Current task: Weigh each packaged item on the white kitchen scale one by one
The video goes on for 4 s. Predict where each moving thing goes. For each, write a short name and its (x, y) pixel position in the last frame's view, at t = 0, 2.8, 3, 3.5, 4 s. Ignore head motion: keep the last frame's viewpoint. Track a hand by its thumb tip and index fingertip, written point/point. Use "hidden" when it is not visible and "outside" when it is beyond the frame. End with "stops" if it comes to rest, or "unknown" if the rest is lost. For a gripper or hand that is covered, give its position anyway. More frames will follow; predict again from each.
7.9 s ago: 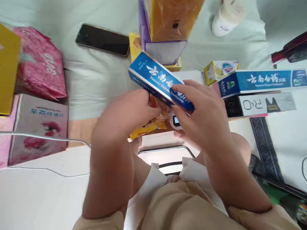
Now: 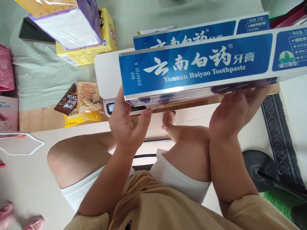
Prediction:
blue Yunnan Baiyao toothpaste box: (216, 66) (140, 79) stops
clear-wrapped pastry snack: (88, 97) (86, 104) (74, 102) (100, 81) (66, 73)
left hand: (151, 109)/(143, 92) (96, 116)/(89, 84) (83, 109)/(77, 78) (112, 93)/(104, 58) (62, 95)/(50, 64)
right hand: (228, 100)/(251, 72) (35, 142)/(30, 135) (11, 128)/(11, 127) (37, 121)/(42, 130) (80, 111)/(69, 93)

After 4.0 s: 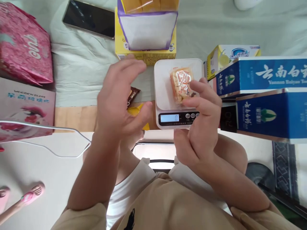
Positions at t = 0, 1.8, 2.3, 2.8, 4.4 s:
clear-wrapped pastry snack: (183, 84) hidden (244, 46) (233, 52) (233, 52)
brown cocoa snack packet: (132, 95) (132, 95) (132, 95) (132, 95) (164, 95)
left hand: (145, 102)/(151, 68) (123, 57)/(134, 61) (133, 55)/(144, 60) (106, 65)/(111, 60) (134, 83)/(153, 86)

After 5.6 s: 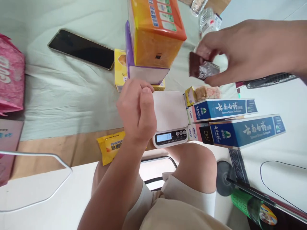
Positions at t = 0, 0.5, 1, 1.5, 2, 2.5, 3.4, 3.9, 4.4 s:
brown cocoa snack packet: (203, 67) (215, 91) stops
yellow sulfur soap packet: (113, 146) (113, 146) (113, 146) (145, 125) (168, 111) (172, 120) (175, 110) (271, 83) (262, 102)
left hand: (147, 85)/(156, 99) (158, 89)/(165, 101) (87, 94)/(111, 117) (115, 113)/(98, 139) (116, 115)/(98, 146) (155, 111)/(139, 119) (168, 119)/(170, 101) (247, 110)/(239, 62) (259, 79)/(234, 89)
right hand: (206, 86)/(196, 64) (217, 86)/(209, 85) (171, 116)/(162, 109) (128, 150)/(128, 144) (176, 118)/(176, 106) (168, 194)/(163, 192) (190, 181)/(175, 175) (159, 211)/(152, 197) (162, 216)/(156, 197)

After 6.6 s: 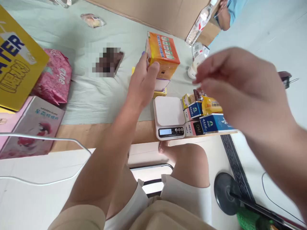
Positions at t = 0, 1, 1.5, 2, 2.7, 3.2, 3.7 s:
orange wrapped soap multipack: (162, 56) (187, 88) (177, 110) (177, 113) (180, 107) (178, 106) (240, 175)
left hand: (156, 63)/(160, 66) (191, 94)/(174, 98) (176, 102)/(174, 113) (173, 84)/(170, 88) (181, 116)/(180, 96) (181, 120)/(177, 90) (239, 194)/(250, 161)
right hand: (201, 81)/(196, 78) (181, 82)/(191, 85) (170, 107)/(172, 109) unknown

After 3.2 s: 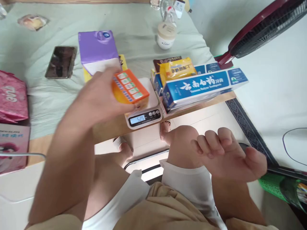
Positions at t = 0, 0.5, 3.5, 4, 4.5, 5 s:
orange wrapped soap multipack: (130, 90) (217, 149) hidden hidden hidden hidden
purple tissue pack: (99, 52) (99, 52) (103, 74) (121, 89) (125, 89) (125, 89)
left hand: (137, 105)/(124, 71) (215, 171)/(222, 132) (84, 113)/(90, 102) (110, 119)/(117, 117) (97, 107)/(107, 107) (129, 114)/(117, 92)
right hand: (257, 149)/(229, 150) (264, 162)/(220, 136) unknown

